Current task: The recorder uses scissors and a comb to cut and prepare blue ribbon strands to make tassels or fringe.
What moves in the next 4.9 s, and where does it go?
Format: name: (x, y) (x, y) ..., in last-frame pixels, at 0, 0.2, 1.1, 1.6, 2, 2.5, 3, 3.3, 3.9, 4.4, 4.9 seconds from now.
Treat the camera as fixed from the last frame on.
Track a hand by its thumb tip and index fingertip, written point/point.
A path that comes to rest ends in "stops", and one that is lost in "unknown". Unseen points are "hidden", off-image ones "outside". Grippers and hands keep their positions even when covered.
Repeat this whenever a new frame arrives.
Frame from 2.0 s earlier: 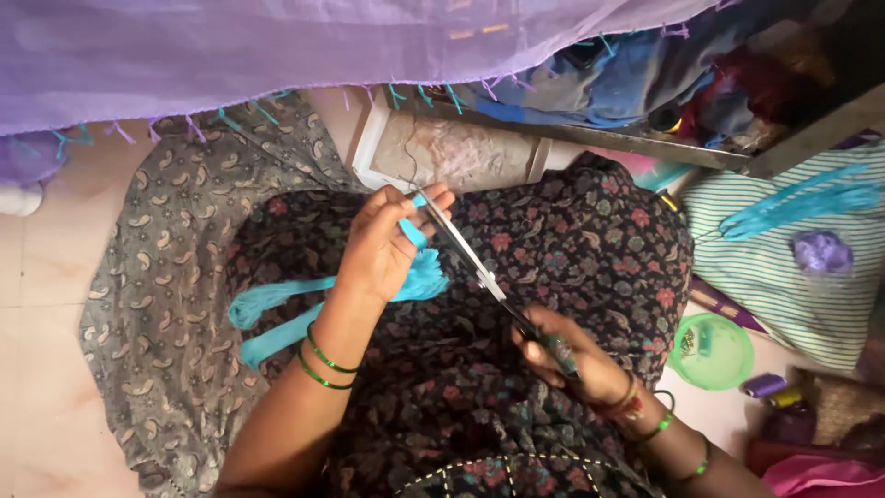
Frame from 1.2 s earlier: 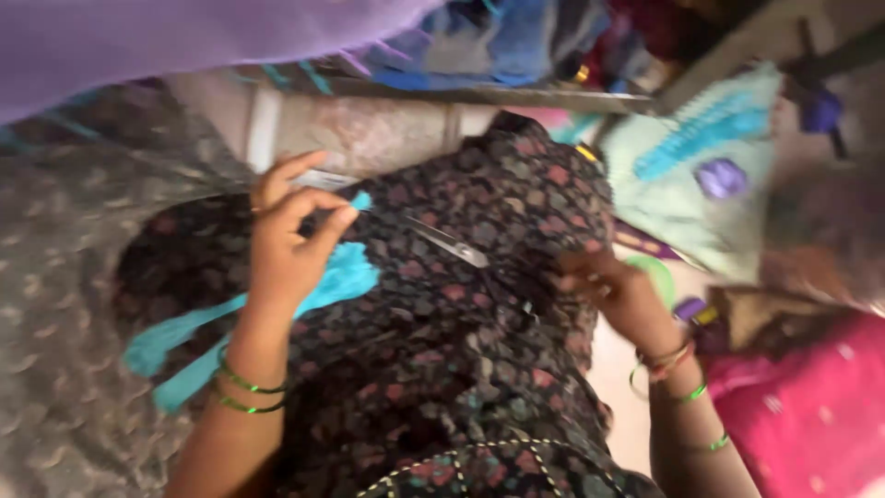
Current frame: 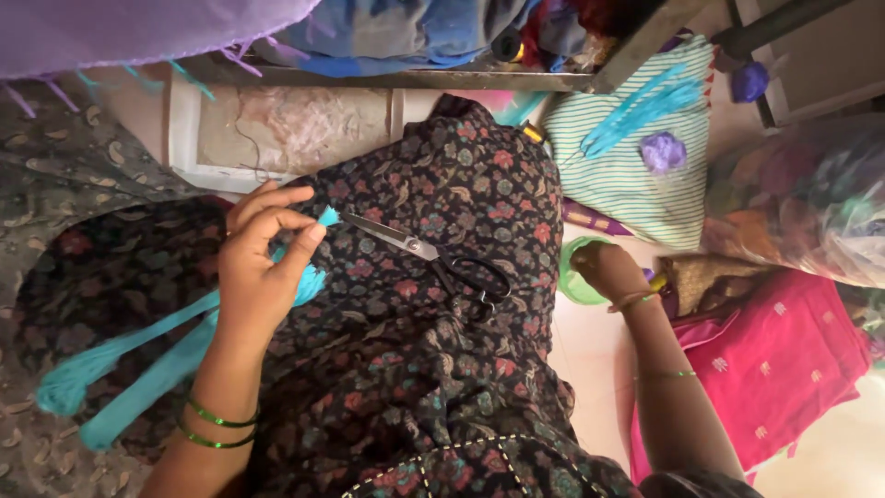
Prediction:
thin blue thread bundle: (72, 378) (75, 376) (120, 310) (64, 366) (33, 375) (35, 371) outside (21, 384) (15, 389) (5, 383) (27, 382)
small bag of purple thread: (662, 152) (662, 152) (658, 211) (650, 235) stops
long metal needle: hidden hidden hidden hidden hidden hidden (386, 269) (370, 267) (349, 264) (335, 262) (334, 264)
left hand: (322, 230)/(312, 228) (333, 231)/(323, 228) (343, 222)/(342, 215) (370, 244)/(368, 242) (348, 271)/(349, 266) (361, 271)/(370, 276) (333, 265)/(329, 254) (341, 260)/(340, 250) (288, 247)/(288, 240) (249, 259)/(250, 252) (323, 269)/(327, 261)
right hand: (576, 265)/(576, 261) (601, 265)/(602, 262) (657, 197)/(656, 198) (535, 213)/(527, 201) (451, 232)/(444, 226) (372, 276)/(359, 256) (374, 247)/(373, 249) (387, 255)/(380, 238) (375, 268)/(367, 260) (354, 261)/(362, 257) (348, 275)/(351, 269)

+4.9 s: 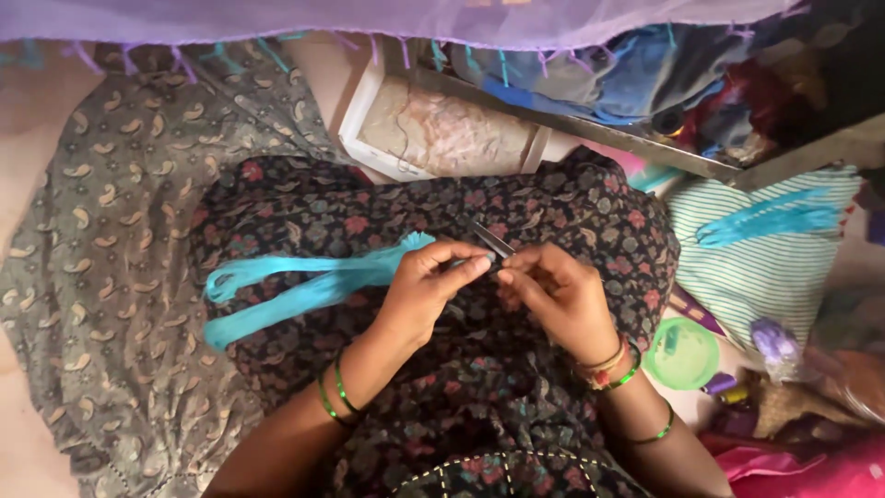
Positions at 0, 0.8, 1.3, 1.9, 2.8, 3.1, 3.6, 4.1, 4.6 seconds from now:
thin blue thread bundle: (238, 271) (242, 268) (242, 268) (241, 270) (240, 268) (241, 267) (247, 271) (316, 288) (536, 263)
long metal needle: (481, 264) (498, 269) (499, 269) hidden hidden hidden hidden hidden (505, 336)
left hand: (482, 265)/(485, 260) (482, 264)/(484, 260) (482, 264)/(483, 258) (486, 270)/(489, 265) (500, 284)/(500, 277) (495, 277)/(496, 271) (502, 277)/(503, 272) (497, 283)/(497, 273) (499, 292)/(495, 299)
right hand: (510, 279)/(513, 274) (497, 278)/(505, 270) (501, 278)/(505, 274) (496, 284)/(500, 281) (510, 268)/(509, 271) (526, 252)/(506, 252) (531, 244)/(519, 248) (582, 235)/(578, 231) (651, 190)/(653, 187)

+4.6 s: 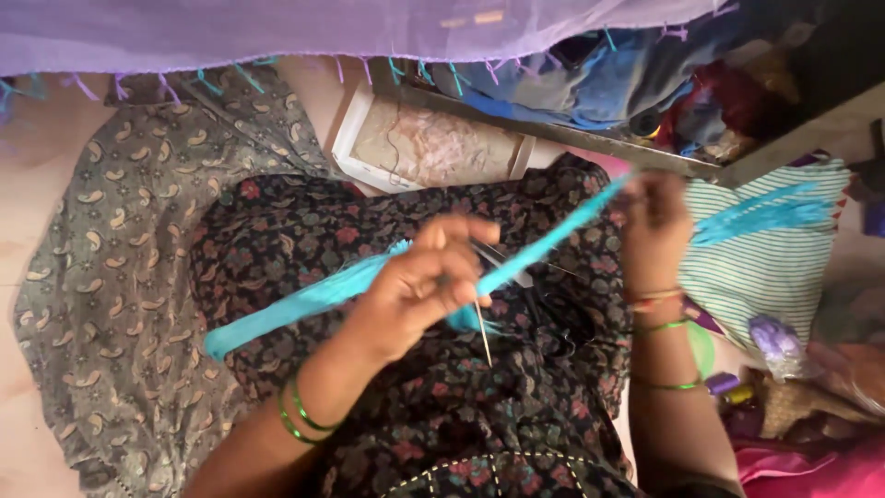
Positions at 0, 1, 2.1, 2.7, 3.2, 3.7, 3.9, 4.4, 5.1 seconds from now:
thin blue thread bundle: (519, 263) (511, 183) (808, 185) (801, 205) hidden hidden hidden hidden hidden
thick blue thread bundle: (318, 297) (318, 297) (318, 297) (318, 297) (318, 297) (298, 306) (300, 307) (370, 264) (458, 189)
long metal needle: (483, 332) (550, 141) hidden hidden hidden hidden hidden hidden hidden
left hand: (475, 290)/(473, 297) (523, 125)/(545, 129) (476, 248)/(476, 264) (424, 213)/(432, 223) (362, 207)/(373, 214) (188, 238)/(210, 240) (208, 264)/(216, 257) (356, 295)/(363, 278) (502, 123)/(459, 113)
right hand: (631, 188)/(633, 185) (563, 124)/(558, 117) outside (808, 230)/(802, 223) (751, 215)/(745, 210) (362, 300)/(322, 261) (365, 294)/(347, 285) (489, 229)/(488, 218) (496, 173)/(492, 158)

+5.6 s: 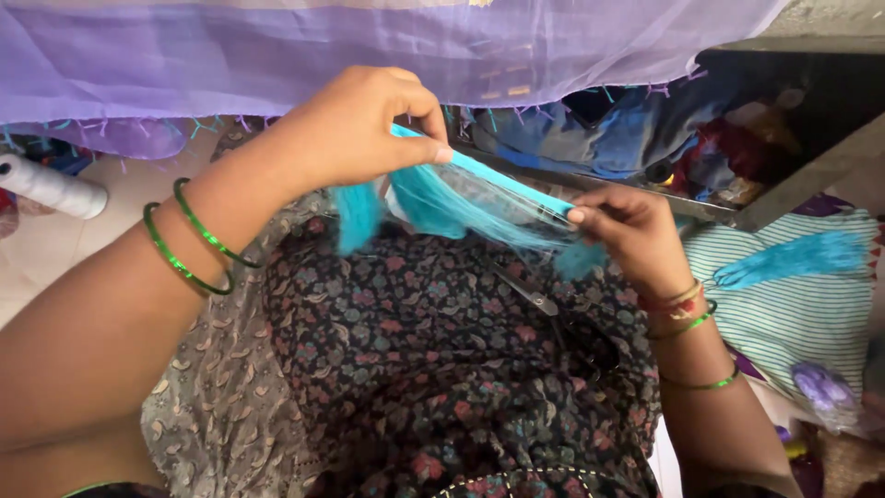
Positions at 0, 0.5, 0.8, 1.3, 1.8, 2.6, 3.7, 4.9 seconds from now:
thick blue thread bundle: (415, 187) (446, 257) (374, 313) (327, 333) (318, 328) (299, 351) (336, 334) (331, 327)
thin blue thread bundle: (491, 176) (477, 224) (445, 298) (305, 284) (293, 294) (274, 302) hidden (548, 268)
left hand: (444, 162)/(433, 147) (481, 224)/(471, 227) (374, 318)/(381, 329) (273, 316)/(286, 320) (267, 323)/(278, 319) (228, 340)/(241, 328) outside (504, 264)/(497, 260)
right hand: (572, 217)/(568, 208) (502, 235)/(489, 221) (524, 277)/(518, 279) (386, 211)/(384, 206) (336, 281)/(329, 254) (324, 357)/(304, 336) (397, 323)/(397, 313) (686, 301)/(677, 306)

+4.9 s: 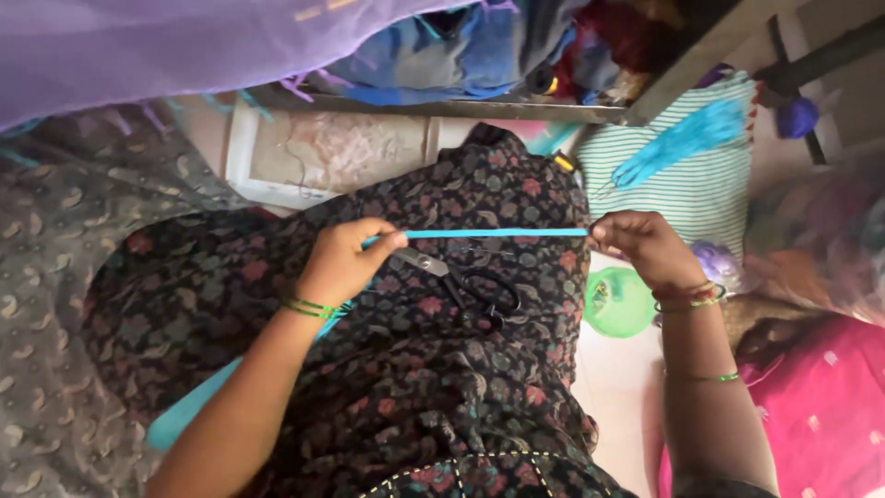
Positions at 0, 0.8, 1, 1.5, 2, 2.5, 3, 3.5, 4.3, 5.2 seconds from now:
black-handled scissors: (436, 267) (436, 267) (436, 267) (436, 267) (436, 267) (536, 289) (435, 302) (461, 298) (403, 302) (403, 302)
thin blue thread bundle: (456, 232) (198, 330) (188, 321) (190, 330) (160, 340) (163, 335) (148, 345) (147, 341) (153, 331) (145, 342)
left hand: (406, 244)/(400, 239) (73, 324)/(63, 320) (369, 279)/(362, 244) (382, 288)/(379, 280) (349, 250)/(342, 248) (345, 235)/(339, 235) (333, 236)/(338, 238) (331, 239)/(336, 241) (358, 256)/(361, 253) (369, 272)/(369, 268)
right hand: (596, 233)/(589, 239) (357, 293)/(359, 285) (370, 274)/(367, 268) (398, 277)/(400, 282) (469, 299)/(463, 280) (567, 330)/(565, 309) (472, 366)/(478, 355) (496, 360)/(509, 339) (464, 267)/(459, 263) (391, 297)/(395, 286)

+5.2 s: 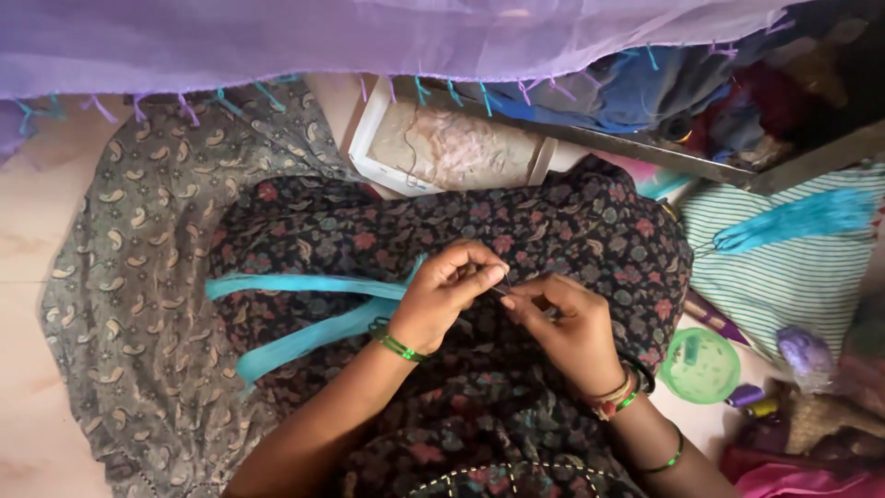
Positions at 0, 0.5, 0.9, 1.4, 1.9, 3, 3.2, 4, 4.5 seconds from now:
thin blue thread bundle: (293, 282) (296, 280) (293, 285) (300, 285) (308, 283) (543, 260) (541, 274) (469, 129) (652, 248)
long metal needle: hidden hidden hidden hidden hidden hidden (512, 341) (508, 127) hidden
left hand: (496, 274)/(497, 271) (498, 280)/(500, 280) (502, 298)/(498, 301) (508, 295)/(509, 289) (503, 293)/(504, 281) (492, 304)/(492, 293) (502, 317)/(503, 310) (472, 67)/(491, 82) (553, 294)/(530, 307)
right hand: (511, 304)/(518, 295) (508, 311)/(513, 301) (520, 300)/(513, 288) (524, 277)/(520, 279) (532, 268)/(524, 267) (648, 204)/(653, 198) (618, 201)/(623, 198) (588, 149)/(598, 118) outside

